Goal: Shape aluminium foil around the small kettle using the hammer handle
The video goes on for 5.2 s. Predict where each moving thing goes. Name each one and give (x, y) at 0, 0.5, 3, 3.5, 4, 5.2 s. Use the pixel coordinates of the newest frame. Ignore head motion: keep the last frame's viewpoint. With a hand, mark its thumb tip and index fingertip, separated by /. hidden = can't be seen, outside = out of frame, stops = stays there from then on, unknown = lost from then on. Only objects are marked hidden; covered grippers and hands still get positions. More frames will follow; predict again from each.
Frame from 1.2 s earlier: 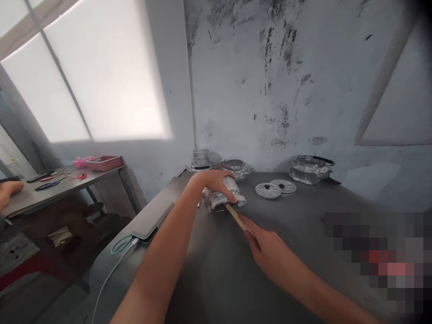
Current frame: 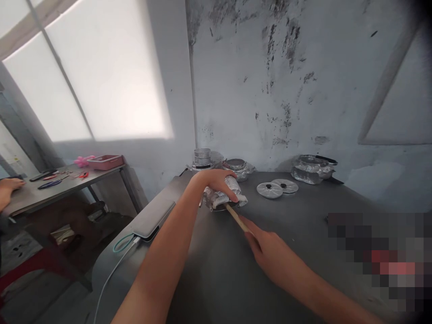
wooden-handled hammer: (243, 227) (243, 226) (250, 241) (250, 241) (250, 241) (253, 226)

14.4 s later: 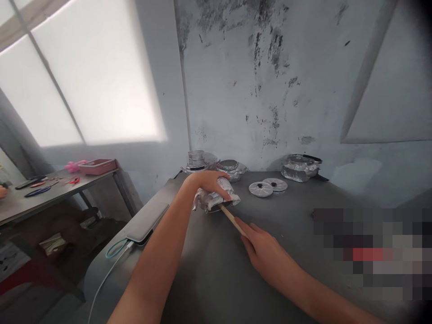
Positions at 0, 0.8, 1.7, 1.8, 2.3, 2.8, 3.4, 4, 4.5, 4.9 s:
left hand: (229, 198)/(232, 179) (221, 199)/(231, 180) (216, 197)/(226, 177) (217, 197)/(226, 177) (222, 197)/(229, 178) (229, 200)/(233, 179) stops
right hand: (245, 236)/(233, 219) (241, 236)/(232, 219) (234, 227)/(234, 241) (234, 226)/(232, 240) (237, 225)/(232, 234) (235, 225)/(232, 235) (234, 228)/(237, 243) (234, 226)/(238, 244) (235, 225)/(234, 239) (235, 228)/(235, 243)

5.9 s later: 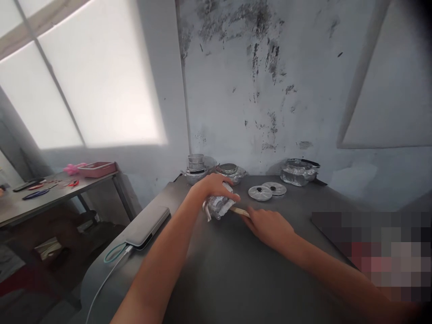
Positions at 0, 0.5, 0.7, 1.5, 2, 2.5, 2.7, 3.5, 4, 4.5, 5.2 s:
wooden-handled hammer: (248, 214) (247, 214) (247, 216) (249, 214) (250, 215) (248, 218) (247, 218) (243, 225) (235, 228) stops
left hand: (240, 201)/(234, 186) (239, 202)/(236, 188) (239, 202)/(235, 190) (236, 200)/(236, 191) (236, 196)/(235, 191) (238, 198)/(236, 191) (235, 204)/(233, 187) (236, 210)/(229, 184) stops
right hand: (243, 217)/(251, 219) (243, 217)/(251, 218) (245, 218)/(252, 220) (245, 218)/(253, 220) (246, 218)/(254, 221) (246, 221)/(254, 224) (246, 222)/(253, 224) (243, 225)/(234, 217) (240, 234)/(228, 218) (239, 233)/(227, 218) (240, 234)/(226, 215)

